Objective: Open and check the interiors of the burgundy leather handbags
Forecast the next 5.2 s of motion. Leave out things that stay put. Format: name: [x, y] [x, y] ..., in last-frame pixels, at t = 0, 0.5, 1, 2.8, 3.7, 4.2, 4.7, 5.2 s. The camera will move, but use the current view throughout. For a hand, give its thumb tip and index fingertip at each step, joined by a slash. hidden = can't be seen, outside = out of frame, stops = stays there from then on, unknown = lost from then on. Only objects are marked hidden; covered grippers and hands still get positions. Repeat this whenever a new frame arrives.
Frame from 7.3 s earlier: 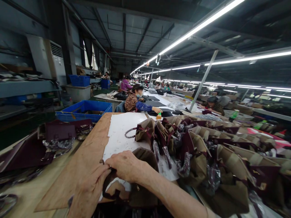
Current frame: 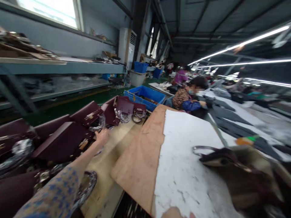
burgundy leather handbag: [239, 176] [239, 176] [245, 169] outside outside outside outside outside

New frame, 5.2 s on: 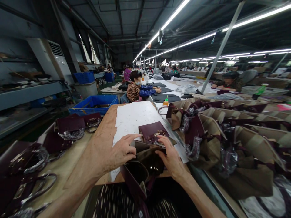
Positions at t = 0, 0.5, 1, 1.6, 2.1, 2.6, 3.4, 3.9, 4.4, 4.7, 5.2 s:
burgundy leather handbag: [142, 167] [140, 172] [136, 173] [138, 171] [137, 169] [138, 166] [139, 162] [140, 162] [138, 166] stops
left hand: [137, 156]/[136, 161] [137, 167]/[137, 169] [134, 163]/[134, 166] [128, 153]/[130, 156] [129, 151]/[130, 153] [130, 145]/[132, 145] [131, 141]/[136, 143] [133, 140]/[135, 143] [129, 145]/[134, 147] [129, 145]/[134, 146] [130, 143]/[133, 146]
right hand: [160, 150]/[157, 141] [157, 156]/[151, 152] [155, 155]/[148, 152] [158, 155]/[151, 150] [155, 153]/[151, 153] [156, 147]/[155, 140] [155, 144]/[153, 143] [155, 144]/[153, 144] [153, 144]/[152, 145] [140, 144]/[142, 148] [146, 145]/[146, 148]

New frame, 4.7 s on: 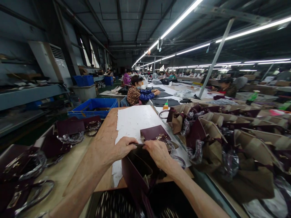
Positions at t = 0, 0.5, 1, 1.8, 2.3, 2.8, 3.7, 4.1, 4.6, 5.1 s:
burgundy leather handbag: [142, 169] [143, 170] [145, 173] [145, 166] [140, 163] [122, 174] [117, 178] [119, 177] [122, 176] [124, 176]
left hand: [136, 148]/[140, 149] [136, 145]/[138, 149] [136, 146]/[138, 150] [131, 171]/[120, 149] [123, 171]/[123, 158] [99, 171]/[108, 164] [96, 172]/[106, 167] [98, 167]/[106, 162] [116, 157]/[118, 159] [128, 152]/[128, 157]
right hand: [145, 146]/[147, 150] [151, 147]/[151, 151] [162, 152]/[157, 153] [149, 140]/[146, 141] [149, 140]/[146, 139] [147, 154]/[147, 155] [132, 153]/[130, 152] [133, 151]/[130, 151] [132, 152]/[132, 154] [136, 157]/[132, 153]

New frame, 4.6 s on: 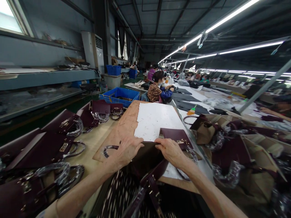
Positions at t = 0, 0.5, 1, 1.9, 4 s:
burgundy leather handbag: [145, 163] [147, 164] [145, 166] [142, 162] [154, 177]
left hand: [143, 145]/[143, 147] [154, 144]/[153, 149] [155, 145]/[154, 149] [128, 141]/[131, 144] unknown
right hand: [157, 146]/[156, 148] [161, 152]/[157, 147] [160, 147]/[157, 147] [157, 145]/[156, 145] [173, 178]/[173, 165]

